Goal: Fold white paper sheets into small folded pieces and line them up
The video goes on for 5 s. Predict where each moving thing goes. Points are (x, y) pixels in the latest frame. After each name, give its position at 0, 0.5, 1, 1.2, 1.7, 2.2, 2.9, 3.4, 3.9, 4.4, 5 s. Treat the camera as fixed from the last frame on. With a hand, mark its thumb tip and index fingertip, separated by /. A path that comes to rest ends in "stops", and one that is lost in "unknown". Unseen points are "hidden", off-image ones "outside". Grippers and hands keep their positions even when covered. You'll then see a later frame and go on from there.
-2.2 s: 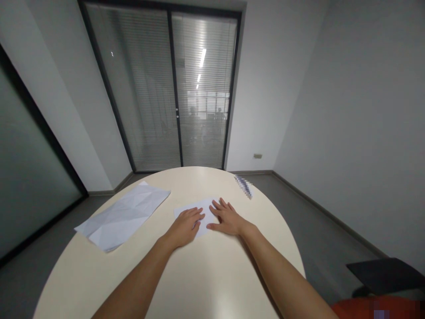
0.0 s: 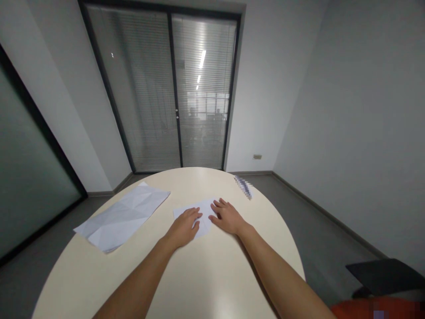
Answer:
right hand: (210, 218)/(209, 207) (208, 228)/(209, 205) (211, 220)/(213, 205) (208, 227)/(211, 207) (209, 224)/(214, 203) (209, 219)/(205, 207) (213, 211)/(209, 204) (212, 216)/(209, 212) (213, 227)/(211, 218) (211, 221)/(208, 212) (215, 215)/(210, 212)

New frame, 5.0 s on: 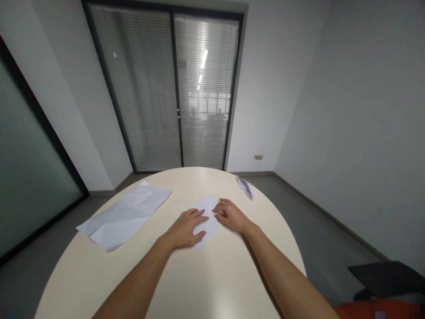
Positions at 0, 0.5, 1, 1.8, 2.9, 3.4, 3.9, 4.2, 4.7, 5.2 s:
small folded white paper: (203, 218) (200, 217) (201, 217) (202, 212) stops
left hand: (203, 234)/(209, 219) (202, 224)/(206, 214) (198, 221)/(202, 214) (199, 220)/(202, 223) (196, 211)/(195, 218) (193, 211)/(194, 213) (192, 214)/(197, 211) (207, 221)/(206, 217) (200, 218)/(199, 211) (205, 221)/(199, 210)
right hand: (216, 215)/(211, 212) (212, 229)/(207, 220) (209, 236)/(206, 222) (211, 226)/(209, 218) (214, 220)/(212, 222) (214, 221)/(211, 217) (213, 223)/(207, 214) (212, 222)/(207, 214) (212, 225)/(206, 219) (213, 224)/(207, 214)

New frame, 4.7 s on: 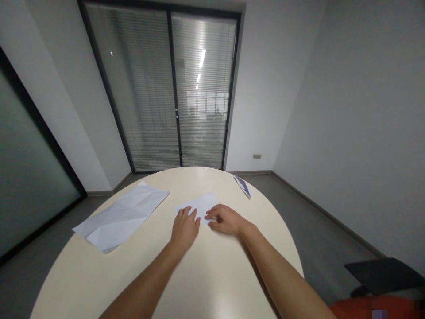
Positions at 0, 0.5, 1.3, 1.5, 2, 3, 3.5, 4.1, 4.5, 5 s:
small folded white paper: (199, 209) (199, 210) (200, 211) (200, 213) (200, 215) (207, 233) (202, 220) stops
left hand: (198, 217)/(197, 211) (203, 220)/(196, 209) (206, 226)/(201, 212) (204, 225)/(202, 217) (195, 217)/(196, 215) (206, 225)/(208, 225) (199, 219)/(203, 221) (205, 230)/(210, 217) (206, 234)/(212, 224) (207, 234)/(213, 227)
right hand: (210, 225)/(204, 219) (211, 223)/(205, 213) (213, 221)/(206, 217) (212, 221)/(206, 220) (209, 220)/(204, 214) (210, 218)/(204, 213) (216, 206)/(214, 208) (210, 216)/(205, 212) (211, 218)/(205, 212) (206, 206)/(201, 204)

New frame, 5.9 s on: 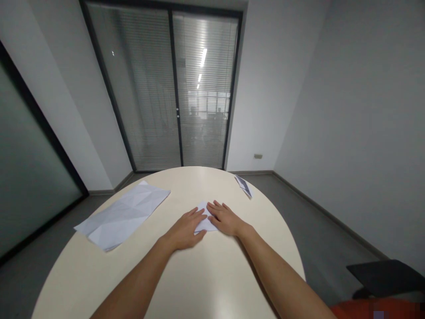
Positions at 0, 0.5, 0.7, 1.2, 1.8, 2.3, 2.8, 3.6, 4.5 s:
left hand: (204, 232)/(208, 217) (203, 229)/(208, 217) (204, 228)/(207, 217) (197, 216)/(200, 217) (191, 214)/(194, 212) (195, 217)/(202, 212) (207, 227)/(207, 214) (206, 223)/(197, 209) (206, 226)/(205, 211)
right hand: (209, 217)/(205, 206) (210, 222)/(207, 221) (210, 229)/(208, 223) (217, 219)/(215, 221) (219, 212)/(216, 211) (219, 212)/(214, 205) (223, 207)/(219, 202) (207, 212)/(212, 203) (210, 216)/(211, 203)

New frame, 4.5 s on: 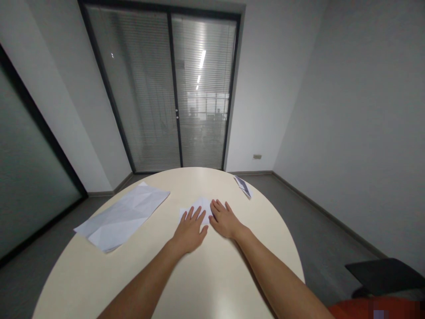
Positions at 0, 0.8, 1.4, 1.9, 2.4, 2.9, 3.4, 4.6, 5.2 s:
small folded white paper: (203, 214) (203, 218) (205, 219) (198, 220) (197, 212) (199, 212) (199, 210) (203, 205) (203, 203)
left hand: (206, 226)/(205, 212) (204, 223)/(201, 210) (202, 218)/(203, 210) (203, 216)/(197, 219) (200, 224)/(200, 213) (202, 225)/(203, 220) (198, 220)/(202, 218) (189, 208)/(192, 208) (188, 204)/(188, 199)
right hand: (210, 217)/(210, 203) (207, 216)/(205, 206) (207, 218)/(210, 203) (208, 223)/(205, 215) (212, 216)/(207, 212) (211, 224)/(206, 218) (211, 222)/(206, 217) (218, 207)/(215, 207) (222, 198)/(219, 197)

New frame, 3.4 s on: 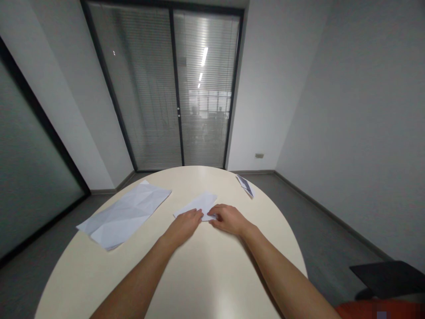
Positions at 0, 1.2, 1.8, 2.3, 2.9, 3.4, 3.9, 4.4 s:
small folded white paper: (201, 209) (205, 205) (205, 202) (205, 210) (207, 215) (205, 220) (205, 223) (204, 224)
left hand: (200, 219)/(204, 217) (191, 207)/(194, 207) (190, 203)/(190, 198) (190, 208)/(189, 202) (202, 224)/(205, 211) (204, 226)/(208, 213) (202, 221)/(206, 217) (200, 223)/(205, 210)
right hand: (213, 222)/(207, 216) (220, 206)/(217, 206) (224, 198)/(221, 196) (223, 204)/(221, 204) (223, 207)/(220, 207) (206, 211)/(202, 206) (206, 215)/(201, 207) (205, 218)/(202, 206)

